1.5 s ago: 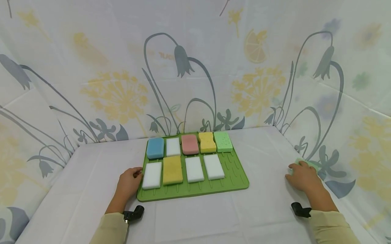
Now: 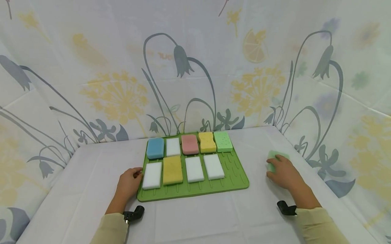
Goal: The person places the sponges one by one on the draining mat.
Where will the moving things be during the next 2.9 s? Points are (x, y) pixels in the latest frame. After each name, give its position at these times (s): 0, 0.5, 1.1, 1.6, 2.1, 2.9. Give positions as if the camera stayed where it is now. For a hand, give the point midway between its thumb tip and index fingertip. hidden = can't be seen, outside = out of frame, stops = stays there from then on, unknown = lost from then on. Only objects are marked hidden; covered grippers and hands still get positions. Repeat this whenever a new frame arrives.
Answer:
light green sponge: (277, 161) (262, 158) (249, 157) (240, 158) (232, 160) (229, 160)
right hand: (269, 167) (256, 164) (244, 163) (235, 165) (228, 167) (225, 167)

